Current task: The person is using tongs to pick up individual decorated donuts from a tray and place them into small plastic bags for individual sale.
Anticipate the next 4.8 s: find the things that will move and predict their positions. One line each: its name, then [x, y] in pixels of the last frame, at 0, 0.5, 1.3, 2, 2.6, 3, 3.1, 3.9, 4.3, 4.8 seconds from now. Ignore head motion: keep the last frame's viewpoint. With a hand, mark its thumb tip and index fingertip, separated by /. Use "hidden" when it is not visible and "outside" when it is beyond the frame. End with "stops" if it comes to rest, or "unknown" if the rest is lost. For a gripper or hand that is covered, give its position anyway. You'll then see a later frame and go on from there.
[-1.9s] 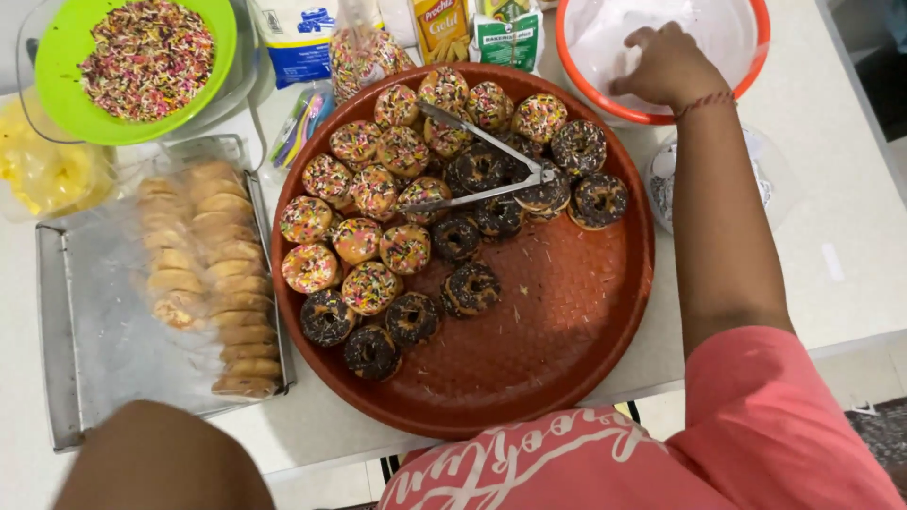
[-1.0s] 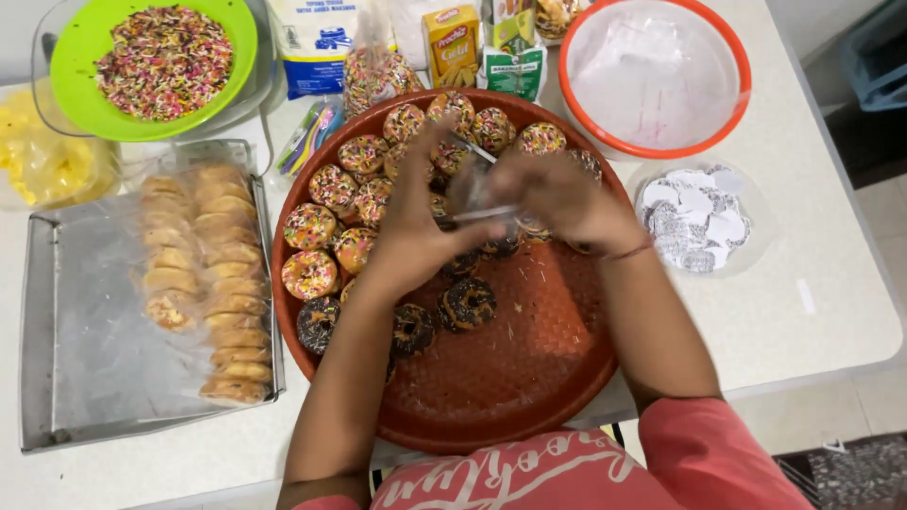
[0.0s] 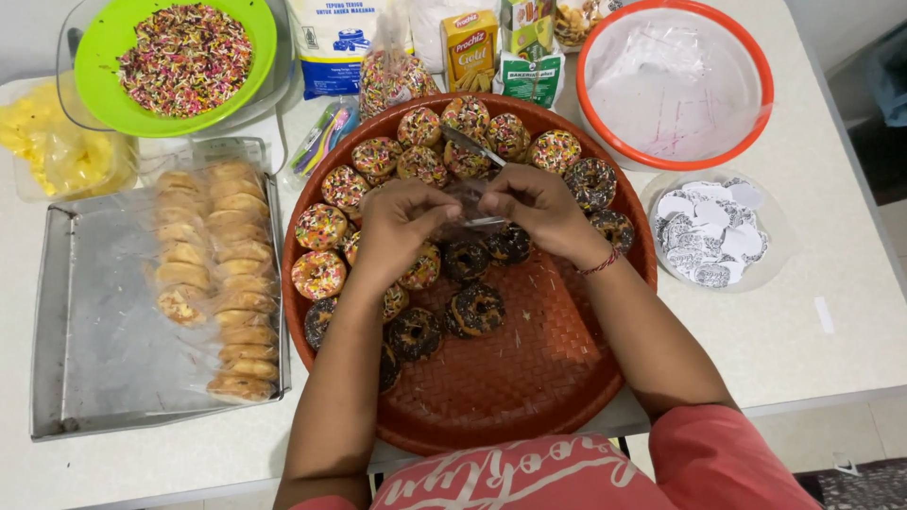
metal tongs: [485, 184] [491, 186] [488, 181] [502, 135] [485, 172] [477, 178] [476, 178] [468, 165] [463, 178] [453, 197]
small clear plastic bag: [469, 203] [424, 184] [432, 174] [428, 160] [424, 158] [437, 170] [441, 171] [426, 149] [422, 165] [426, 194]
left hand: [458, 205]/[457, 201] [399, 166]/[412, 195] [406, 164]/[417, 191] [397, 161]/[403, 166] [397, 165]/[408, 157] [407, 167]/[425, 155] [416, 176]/[436, 156] [491, 204]/[506, 180] [398, 173]/[315, 131] [428, 172]/[408, 161]
right hand: [483, 193]/[480, 204] [486, 236]/[493, 163] [488, 234]/[490, 150] [502, 169]/[520, 134] [494, 183]/[497, 159] [491, 191]/[490, 169] [491, 192]/[488, 169] [483, 190]/[490, 154] [479, 204]/[475, 165] [458, 228]/[461, 163]

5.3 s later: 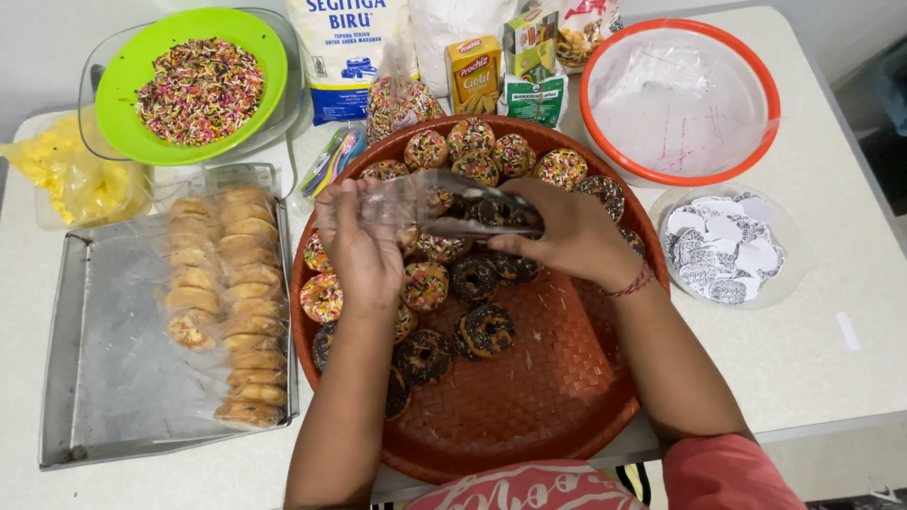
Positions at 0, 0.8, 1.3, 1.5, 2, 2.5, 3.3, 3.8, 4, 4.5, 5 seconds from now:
metal tongs: [479, 208] [559, 221] [519, 234] [489, 227] [499, 215] [499, 217] [496, 215] [496, 212] [496, 206] stops
small clear plastic bag: [393, 203] [388, 199] [384, 200] [366, 208] [377, 208] [392, 210] [401, 207] [400, 194] [402, 187] [411, 189] [401, 182]
chocolate sprinkle donut: [495, 215] [495, 215] [455, 234] [428, 225] [443, 207] [441, 212] [438, 209] [440, 204] [441, 199] [441, 194] [431, 188]
left hand: [345, 185]/[340, 190] [345, 187]/[349, 190] [339, 188]/[340, 188] [312, 195]/[309, 192] [335, 195]/[320, 189] [360, 191]/[341, 180] [376, 191]/[357, 170] [390, 192]/[348, 165] [399, 195]/[363, 158] [434, 198]/[388, 155] [412, 197]/[375, 163]
right hand: [492, 235]/[500, 186] [573, 253]/[586, 205] [553, 268]/[551, 209] [511, 256]/[510, 198] [513, 244]/[521, 188] [513, 246]/[517, 194] [512, 246]/[515, 192] [510, 243]/[517, 191] [513, 234]/[520, 185] stops

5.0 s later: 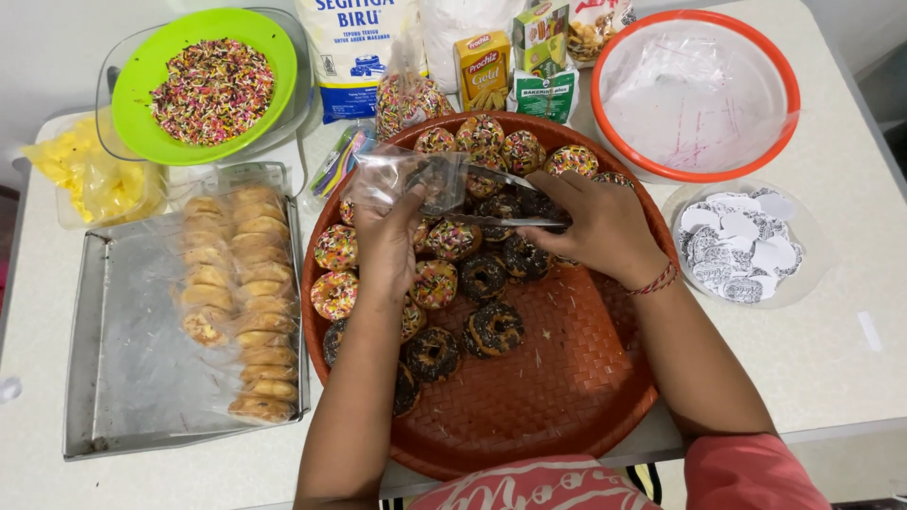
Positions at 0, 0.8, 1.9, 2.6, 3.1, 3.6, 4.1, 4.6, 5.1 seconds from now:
small clear plastic bag: [408, 178] [420, 179] [419, 183] [429, 185] [437, 186] [438, 189] [423, 186] [345, 246] [108, 402]
chocolate sprinkle donut: [437, 184] [437, 182] [431, 185] [422, 185] [422, 185] [420, 189] [412, 183] [354, 230] [114, 395]
left hand: [419, 193]/[382, 159] [435, 190]/[409, 154] [414, 184]/[393, 162] [431, 187]/[411, 164] [447, 197]/[424, 173] [449, 193]/[419, 175] [437, 195]/[407, 184] [356, 256]/[231, 191] [76, 413]/[95, 387]

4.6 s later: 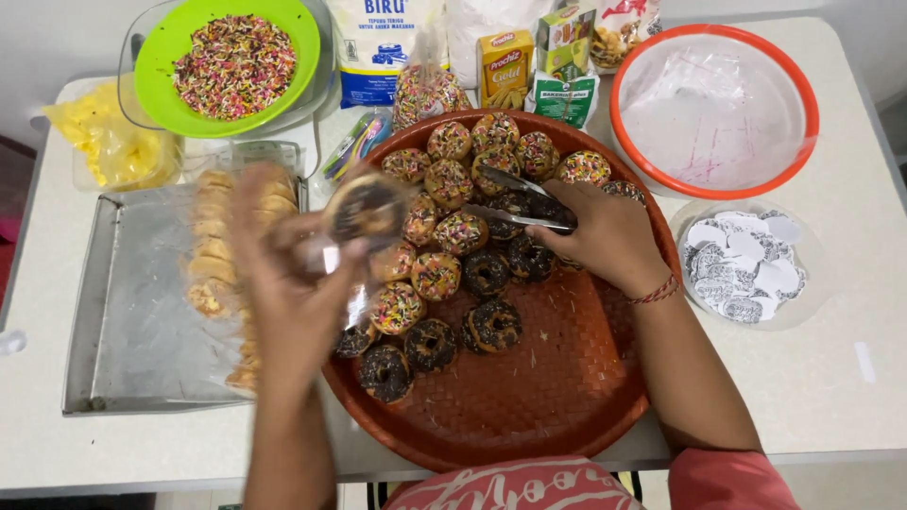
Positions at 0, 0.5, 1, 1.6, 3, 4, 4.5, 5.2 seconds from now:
metal tongs: [522, 203] [516, 201] [517, 200] [518, 207] [553, 203] stops
small clear plastic bag: [357, 227] [113, 360] [205, 320] [212, 315] stops
chocolate sprinkle donut: [367, 213] [118, 354] [209, 311] stops
small clear plastic bag: hidden hidden hidden hidden hidden hidden [690, 123] [474, 188]
left hand: [366, 238]/[251, 163] [80, 369]/[100, 345] [134, 300]/[169, 302] [226, 313]/[201, 295] [165, 339]/[168, 337] [343, 300]/[352, 293] [402, 286]/[377, 235] [473, 203]/[472, 207]
right hand: [532, 229]/[545, 186] [533, 229]/[543, 182] [531, 229]/[543, 181] [529, 234]/[537, 186] [669, 124]/[664, 127] [709, 142]/[702, 142] [686, 144]/[716, 101] [543, 178]/[551, 149]

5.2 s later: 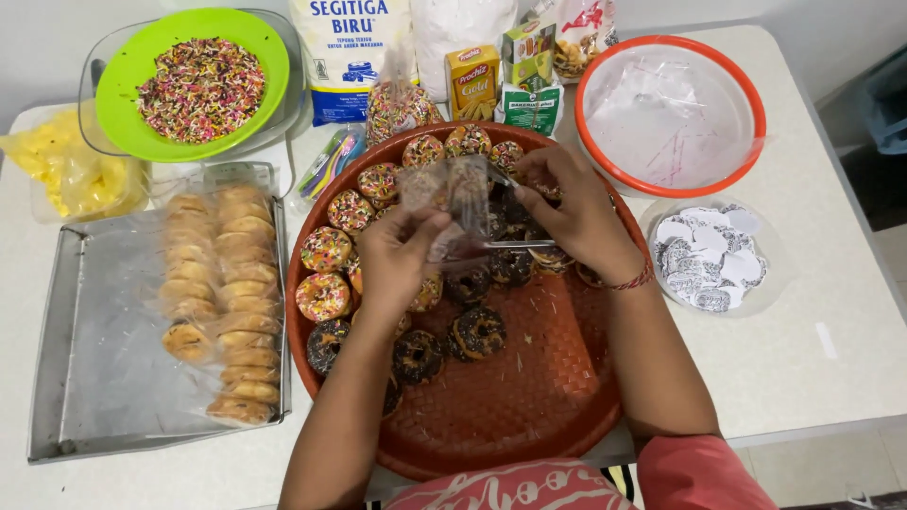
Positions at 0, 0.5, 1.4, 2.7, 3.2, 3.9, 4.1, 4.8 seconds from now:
metal tongs: [513, 213] [496, 211] [591, 263] [490, 251] [481, 254] [477, 251] [484, 247] [494, 234]
small clear plastic bag: [445, 203] [371, 195] [366, 198] [350, 197] [356, 225] [400, 225] [443, 227] [447, 218]
chocolate sprinkle donut: [550, 248] [550, 248] [550, 248] [426, 216] [423, 226] [433, 237] [446, 233] [437, 201]
left hand: [445, 217]/[444, 221] [379, 191]/[383, 190] [372, 197]/[372, 200] [350, 193]/[350, 190] [352, 221]/[349, 232] [404, 206]/[389, 181] [424, 201]/[424, 199] [456, 217]/[444, 201]
right hand: [511, 190]/[517, 161] [509, 256]/[511, 175] [612, 300]/[628, 259] [513, 271]/[481, 256] [511, 282]/[483, 261] [493, 285]/[487, 234] [493, 275]/[495, 227] [501, 263]/[512, 218]

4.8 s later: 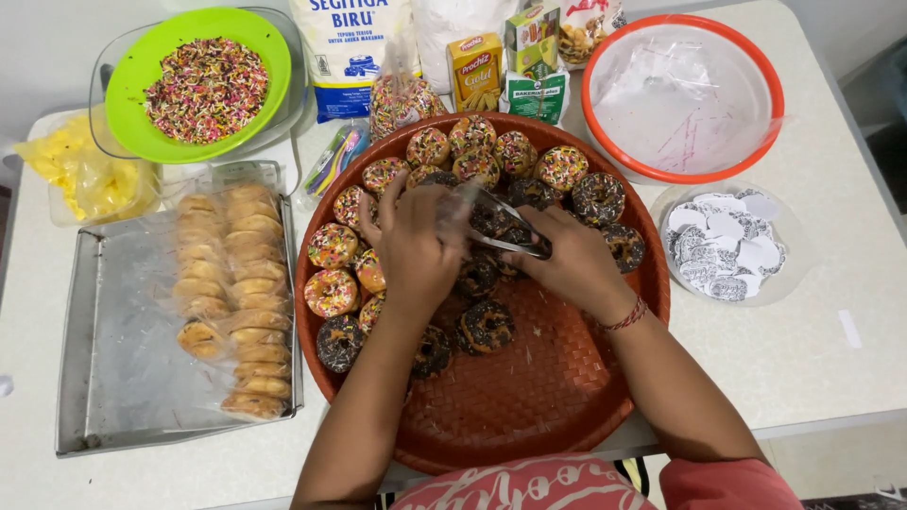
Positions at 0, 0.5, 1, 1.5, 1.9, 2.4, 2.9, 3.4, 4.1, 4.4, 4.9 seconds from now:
small clear plastic bag: [451, 213] [366, 202] [355, 194] [368, 198] [383, 195] [386, 193] [381, 194] [386, 179] [395, 189] [399, 192] [409, 188]
left hand: [460, 210]/[447, 195] [349, 183]/[377, 178] [344, 181]/[372, 185] [355, 174]/[379, 166] [376, 186]/[384, 166] [399, 189]/[393, 164] [381, 194]/[399, 173] [389, 187]/[394, 179] [427, 191]/[418, 179] [444, 205]/[428, 186] [461, 216]/[423, 175]

